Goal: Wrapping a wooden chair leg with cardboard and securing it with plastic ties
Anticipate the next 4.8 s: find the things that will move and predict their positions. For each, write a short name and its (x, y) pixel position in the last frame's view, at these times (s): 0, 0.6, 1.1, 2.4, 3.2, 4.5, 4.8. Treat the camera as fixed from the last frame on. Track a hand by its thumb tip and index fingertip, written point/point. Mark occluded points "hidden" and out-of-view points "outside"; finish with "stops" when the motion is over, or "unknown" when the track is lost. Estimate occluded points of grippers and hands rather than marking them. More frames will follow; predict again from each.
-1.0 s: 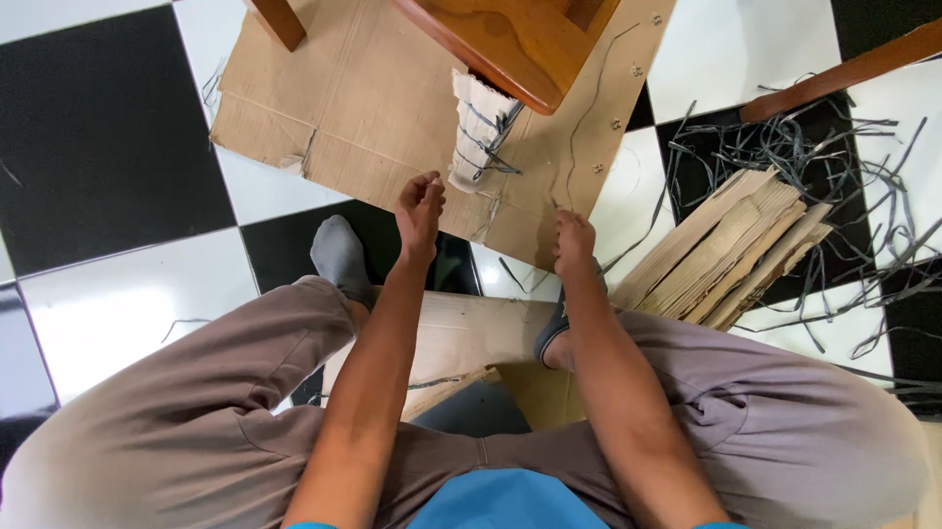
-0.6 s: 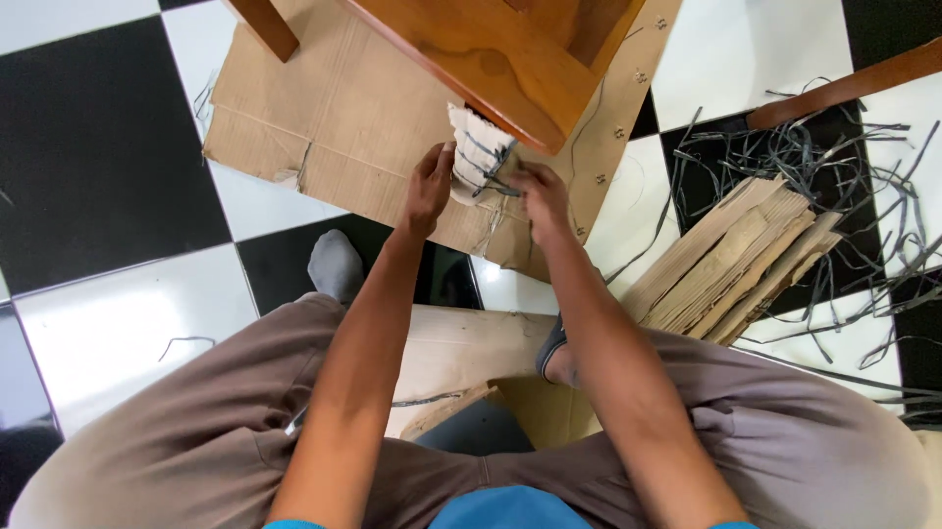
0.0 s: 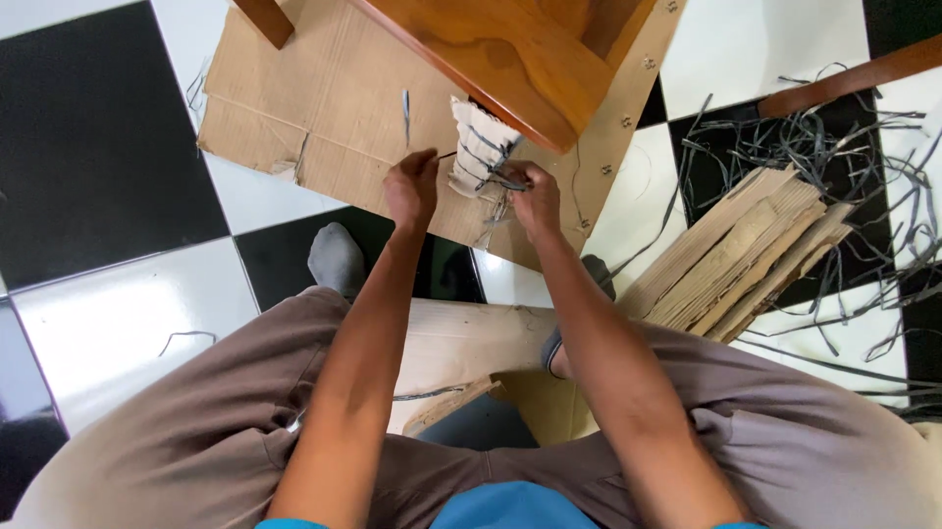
thin dark grey plastic tie: (450, 154) (481, 215) (474, 238) (469, 239) (468, 235) (469, 225) (471, 226)
left hand: (436, 162)/(434, 155) (457, 216)/(449, 220) (472, 234)/(470, 237) (464, 249)/(463, 250) (450, 228)/(462, 232) (444, 232)/(441, 234) (435, 225)/(433, 224)
right hand: (503, 173)/(501, 169) (482, 236)/(481, 228) (478, 262)/(474, 256) (478, 258)/(467, 246) (476, 239)/(476, 240) (504, 226)/(504, 224) (507, 230)/(511, 227)

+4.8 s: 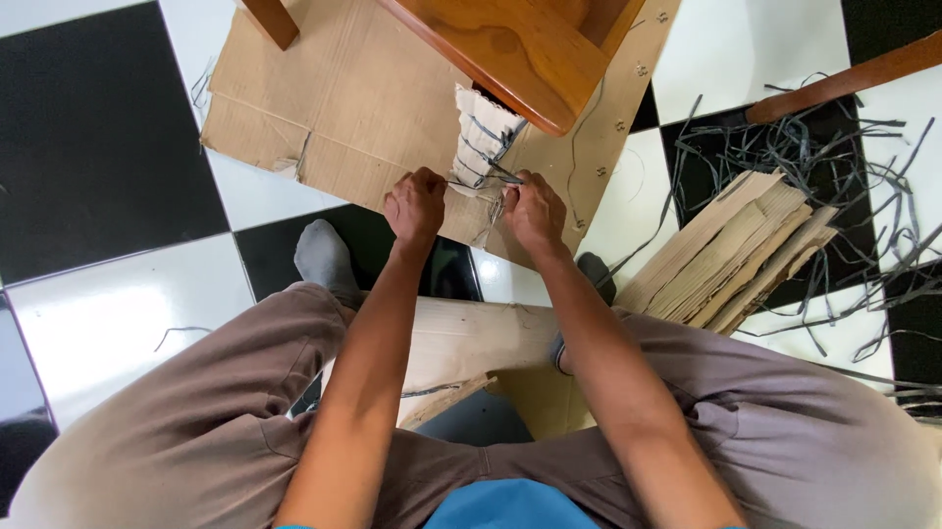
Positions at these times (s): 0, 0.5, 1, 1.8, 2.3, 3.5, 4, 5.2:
left hand: (440, 186)/(438, 186) (445, 200)/(445, 197) (477, 209)/(476, 209) (474, 218)/(474, 208) (467, 212)/(473, 199) (468, 192)/(470, 194) (469, 199)/(468, 196) (472, 201)/(465, 204)
right hand: (509, 190)/(513, 187) (507, 203)/(509, 203) (478, 227)/(476, 221) (481, 198)/(476, 192) (481, 206)/(474, 194) (482, 197)/(484, 193) (480, 203)/(472, 193) (485, 197)/(491, 191)

